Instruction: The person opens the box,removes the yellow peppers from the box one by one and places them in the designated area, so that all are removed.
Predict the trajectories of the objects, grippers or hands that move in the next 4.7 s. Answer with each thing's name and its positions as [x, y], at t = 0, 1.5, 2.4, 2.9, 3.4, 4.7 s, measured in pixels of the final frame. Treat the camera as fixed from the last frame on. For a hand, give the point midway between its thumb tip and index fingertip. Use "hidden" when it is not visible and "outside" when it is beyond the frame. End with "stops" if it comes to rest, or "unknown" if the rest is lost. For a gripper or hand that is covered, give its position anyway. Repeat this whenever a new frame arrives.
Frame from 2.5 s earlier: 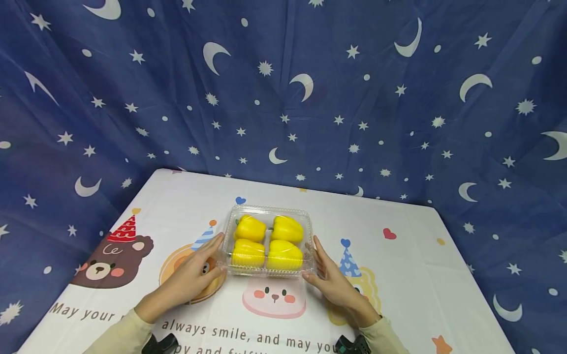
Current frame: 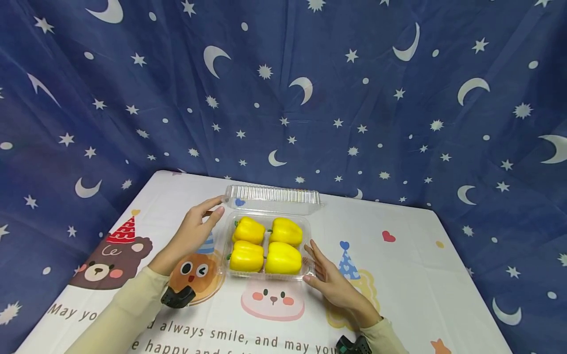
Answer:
left hand: [223, 203] [228, 198] [227, 204] [225, 208] [221, 209] [226, 246]

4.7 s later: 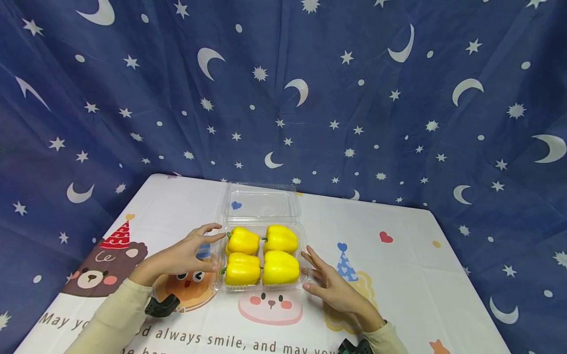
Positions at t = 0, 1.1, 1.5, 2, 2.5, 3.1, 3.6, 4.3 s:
right hand: [304, 264] [302, 249] [294, 246] [282, 254] [278, 260] stops

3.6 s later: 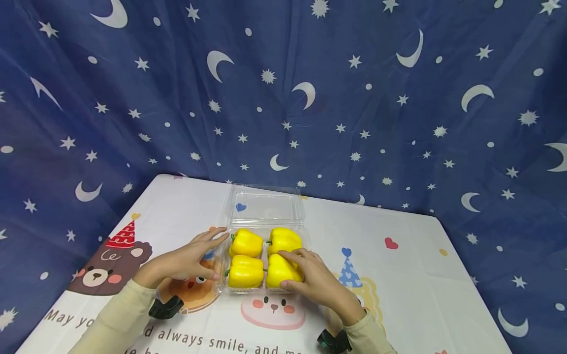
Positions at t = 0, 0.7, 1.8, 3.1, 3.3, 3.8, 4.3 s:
yellow bell pepper: [285, 270] [285, 270] [319, 242] [344, 236] [347, 237] [350, 239] [351, 244]
right hand: [277, 268] [279, 266] [319, 237] [344, 229] [349, 229] [353, 230] [354, 234]

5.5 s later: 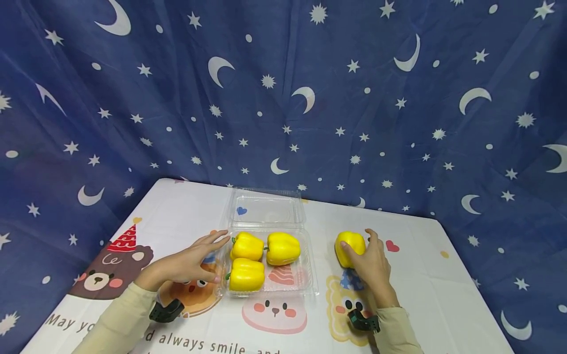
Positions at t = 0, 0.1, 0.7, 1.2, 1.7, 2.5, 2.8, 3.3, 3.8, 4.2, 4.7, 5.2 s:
right hand: [355, 237] [356, 236] [358, 231] [355, 229] [339, 232] [310, 242] [298, 247] [285, 246] [281, 247] [281, 248] [281, 251] [286, 246]

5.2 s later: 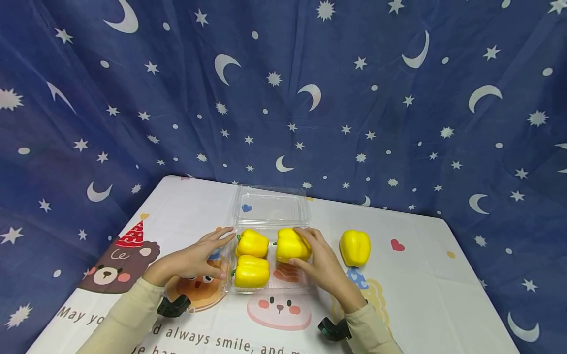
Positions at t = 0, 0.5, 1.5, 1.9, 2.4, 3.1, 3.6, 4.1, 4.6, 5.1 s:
yellow bell pepper: [293, 246] [300, 246] [321, 250] [334, 249] [350, 247] [377, 246] [387, 246] [397, 248] [394, 251] [390, 253]
right hand: [291, 244] [297, 244] [318, 248] [332, 247] [349, 245] [377, 239] [389, 239] [401, 240] [400, 245] [395, 247]

